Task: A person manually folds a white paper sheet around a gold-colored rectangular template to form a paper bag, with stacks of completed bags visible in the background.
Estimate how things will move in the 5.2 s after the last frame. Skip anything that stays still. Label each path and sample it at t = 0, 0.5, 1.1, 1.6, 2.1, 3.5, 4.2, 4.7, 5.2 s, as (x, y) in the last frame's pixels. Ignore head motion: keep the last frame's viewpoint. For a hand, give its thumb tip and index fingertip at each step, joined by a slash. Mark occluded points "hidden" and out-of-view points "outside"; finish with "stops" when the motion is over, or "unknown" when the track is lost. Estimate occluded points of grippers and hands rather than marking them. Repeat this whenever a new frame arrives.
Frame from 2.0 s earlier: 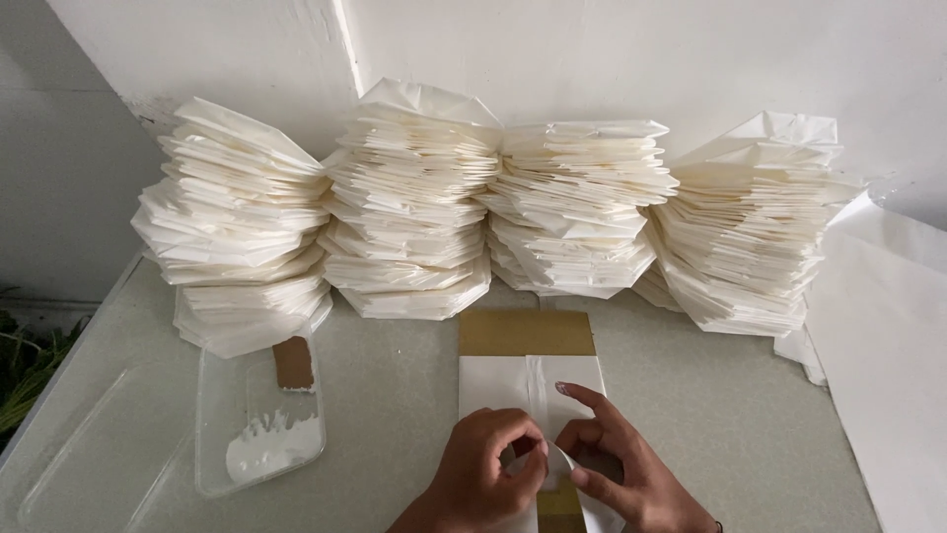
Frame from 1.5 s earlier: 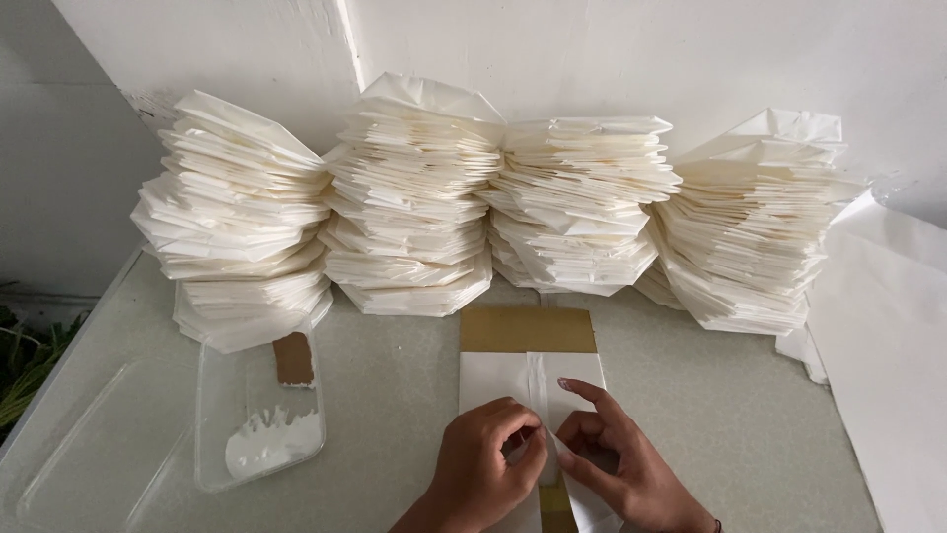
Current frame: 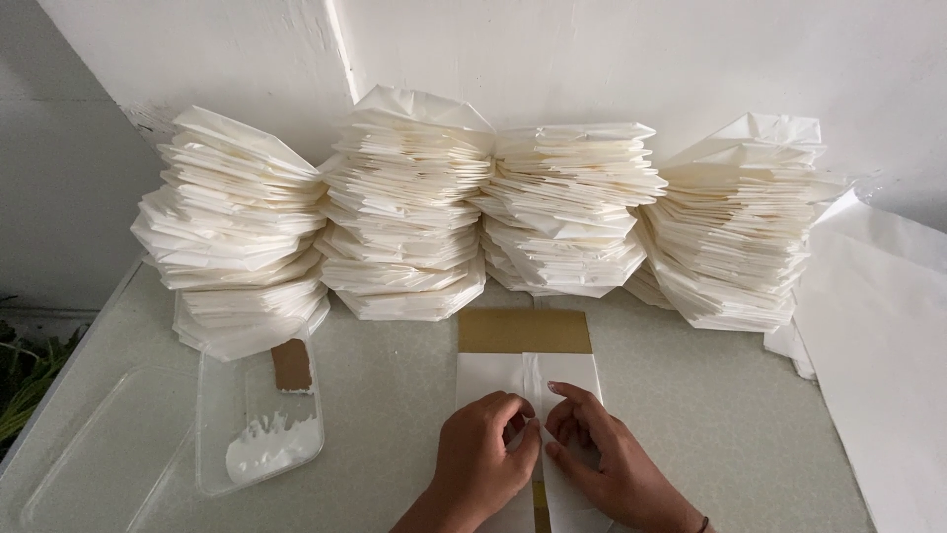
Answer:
left hand: (530, 425)/(519, 436) (538, 418)/(523, 433) (534, 433)/(525, 441) (539, 436)/(533, 425) (538, 443)/(542, 412) (539, 433)/(531, 437) (538, 447)/(542, 430) (543, 460)/(544, 422) (537, 446)/(544, 416)
right hand: (552, 446)/(546, 391) (543, 427)/(550, 386) (548, 424)/(561, 380) (560, 425)/(560, 382) (556, 447)/(556, 379) (549, 421)/(556, 387) (549, 415)/(557, 385) (558, 412)/(560, 385) (555, 426)/(554, 382)

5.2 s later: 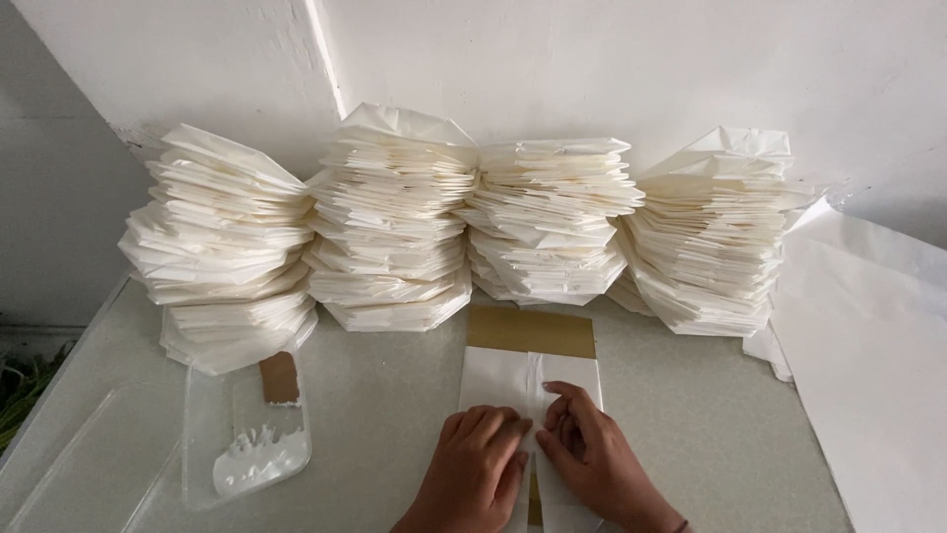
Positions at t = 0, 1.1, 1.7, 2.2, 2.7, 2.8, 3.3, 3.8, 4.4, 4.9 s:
left hand: (524, 456)/(531, 426) (517, 433)/(510, 435) (522, 426)/(512, 424) (524, 431)/(520, 428) (527, 435)/(519, 435) (525, 437)/(518, 433) (525, 448)/(524, 447) (526, 443)/(523, 450) (525, 446)/(519, 452) (516, 454)/(508, 461)
right hand: (543, 436)/(541, 392) (542, 443)/(544, 397) (540, 430)/(546, 391) (539, 419)/(550, 386) (535, 418)/(551, 383) (536, 417)/(551, 382) (552, 442)/(558, 389) unknown

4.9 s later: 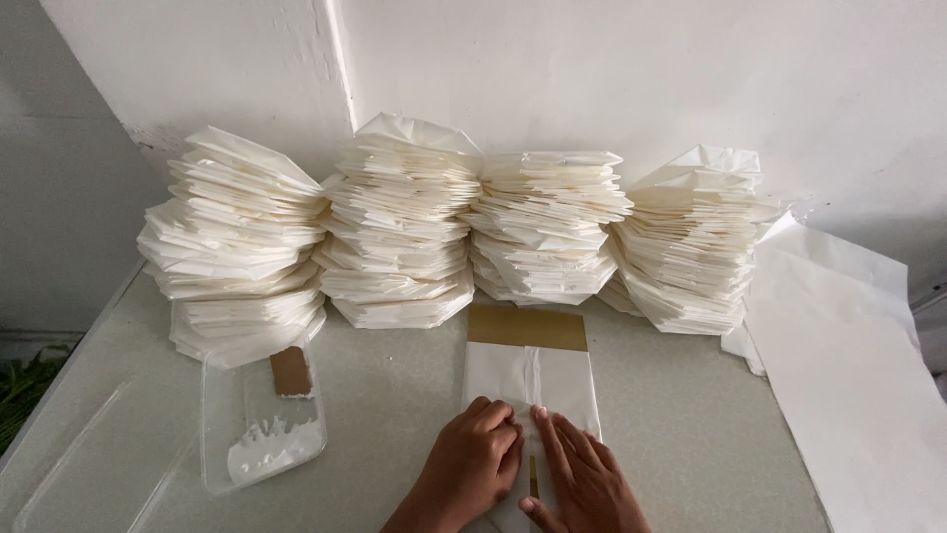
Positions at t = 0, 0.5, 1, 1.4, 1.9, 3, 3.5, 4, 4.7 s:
left hand: (517, 440)/(510, 447) (524, 449)/(527, 415) (522, 453)/(522, 405) (500, 495)/(477, 420) outside/(463, 456) (545, 478)/(538, 444) (555, 450)/(579, 401) (557, 453)/(581, 414) (559, 454)/(578, 405)
right hand: (515, 504)/(539, 414) (512, 501)/(537, 412) (507, 497)/(532, 413) (503, 492)/(529, 409) (505, 488)/(528, 408) (535, 478)/(537, 414) (598, 479)/(618, 403) (590, 504)/(642, 431) outside/(605, 486)

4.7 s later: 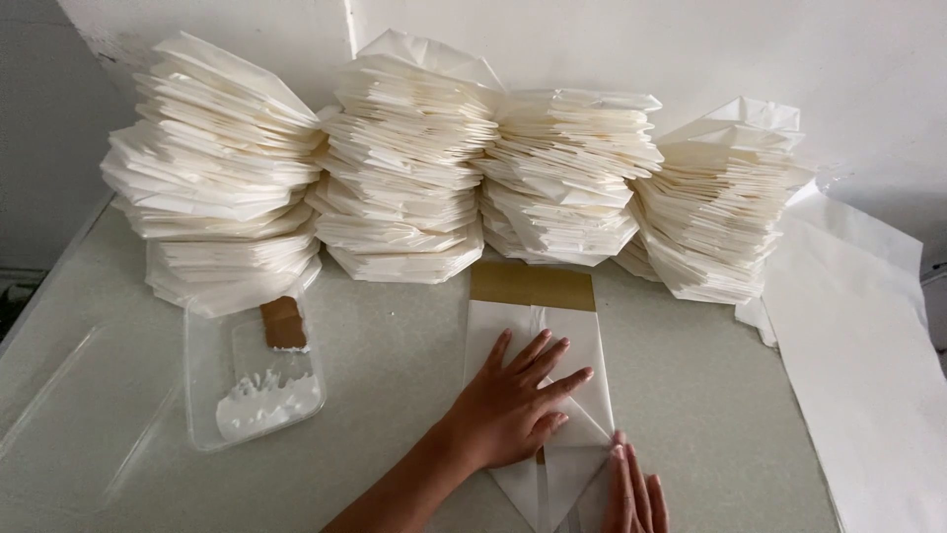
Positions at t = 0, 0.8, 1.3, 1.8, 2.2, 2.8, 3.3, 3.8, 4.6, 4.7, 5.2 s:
left hand: (565, 419)/(588, 370) (557, 412)/(578, 359) (533, 425)/(537, 323) (503, 405)/(514, 339) (506, 389)/(531, 349) (511, 420)/(537, 379) (516, 427)/(527, 405) (519, 415)/(532, 417) (508, 456)/(515, 434) stops
right hand: (591, 507)/(614, 453) outside/(551, 506) (558, 447)/(578, 366) (540, 405)/(541, 335) (544, 397)/(544, 338) (567, 416)/(531, 368) (547, 416)/(537, 376) (552, 406)/(541, 378) (553, 444)/(531, 423) (547, 449)/(536, 429) (551, 475)/(542, 450)

